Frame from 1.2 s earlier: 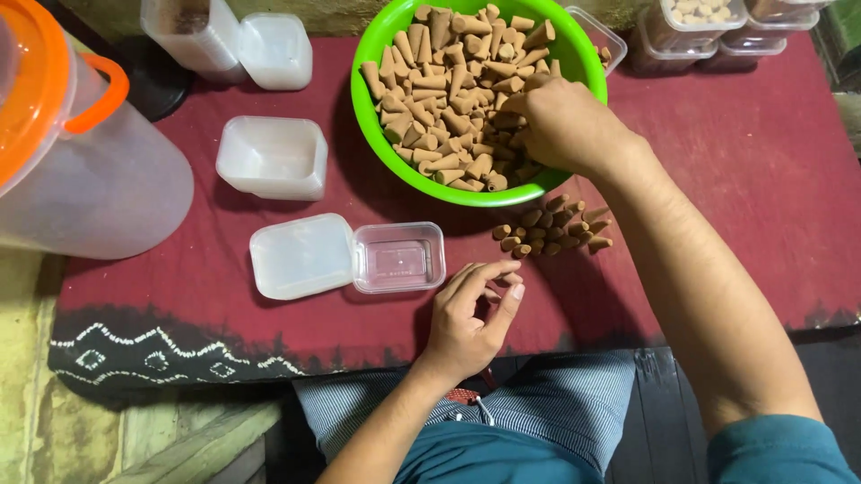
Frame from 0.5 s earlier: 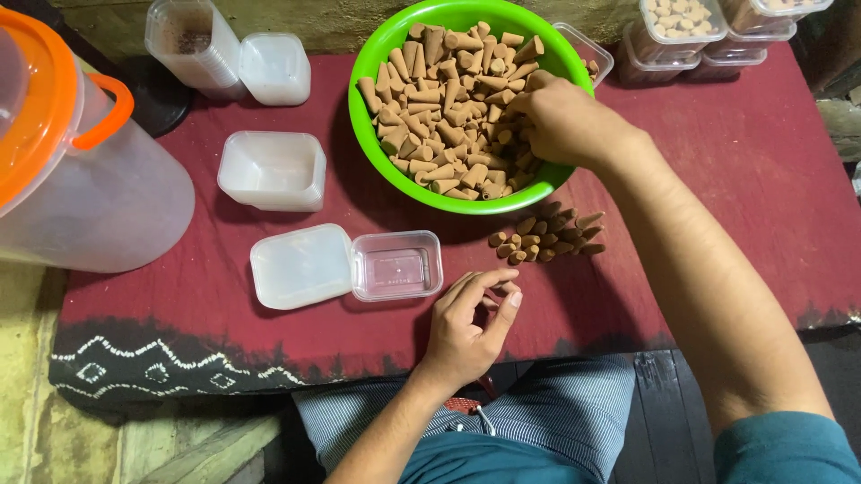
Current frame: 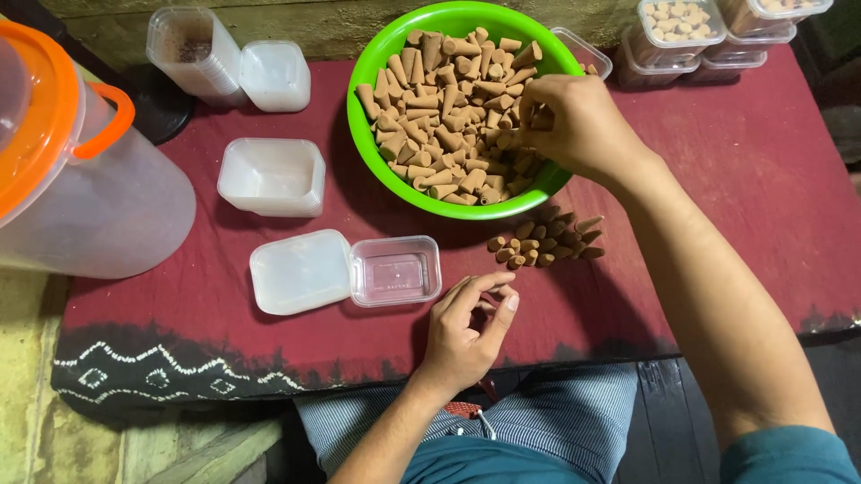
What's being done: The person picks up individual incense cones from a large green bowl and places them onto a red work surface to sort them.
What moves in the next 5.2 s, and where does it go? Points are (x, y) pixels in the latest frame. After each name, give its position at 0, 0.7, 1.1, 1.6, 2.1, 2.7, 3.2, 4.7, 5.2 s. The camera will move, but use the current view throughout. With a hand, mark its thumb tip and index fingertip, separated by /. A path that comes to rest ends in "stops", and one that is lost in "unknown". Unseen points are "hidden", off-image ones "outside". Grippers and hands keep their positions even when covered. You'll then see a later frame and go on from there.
brown incense cone: (509, 140) (508, 297) (496, 297) (494, 296) (504, 294) (541, 241) (572, 197) stops
brown incense cone: hidden (548, 277) (602, 217) (598, 208) (587, 209) stops
right hand: (517, 136)/(532, 127) (516, 300)/(529, 276) (602, 223)/(615, 218) (603, 210)/(599, 198) (562, 273)/(549, 244) (592, 187)/(590, 188) (591, 173)/(587, 169) (553, 128)/(527, 128) (517, 138)/(522, 131)

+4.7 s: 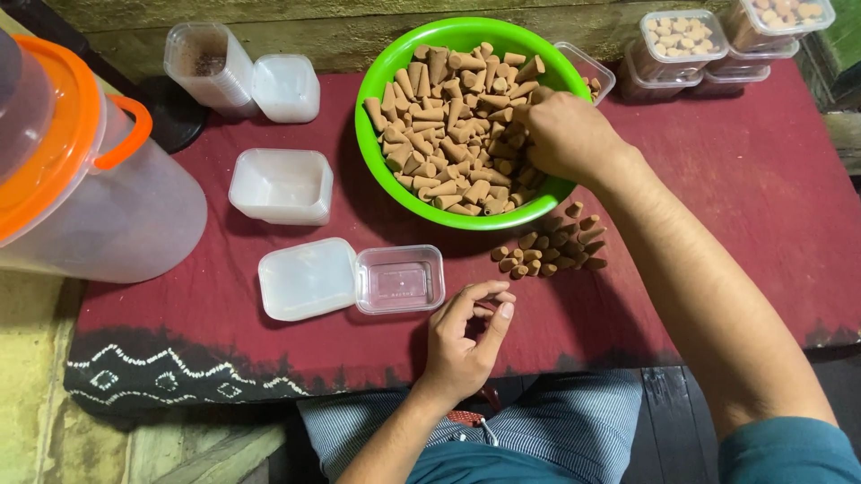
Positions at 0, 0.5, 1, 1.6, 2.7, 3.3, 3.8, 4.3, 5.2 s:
brown incense cone: hidden (519, 128) (526, 290) (523, 324) (597, 204) (599, 203) (599, 203) (599, 203) hidden
brown incense cone: hidden hidden (521, 313) hidden (524, 299) (572, 251) (607, 217) (610, 215) hidden
left hand: (507, 307)/(507, 287) (507, 307)/(505, 287) (499, 314)/(500, 285) (506, 311)/(509, 319) (515, 311)/(511, 305) (514, 318)/(498, 288) (505, 306)/(499, 287) (506, 305)/(502, 286) (504, 311)/(500, 293)
right hand: (554, 140)/(529, 141) (518, 151)/(524, 144) (527, 311)/(515, 299) (519, 327)/(514, 312) (604, 216)/(598, 188) (539, 300)/(530, 279) (607, 224)/(611, 214) (607, 193)/(611, 172) (498, 172)/(483, 169)

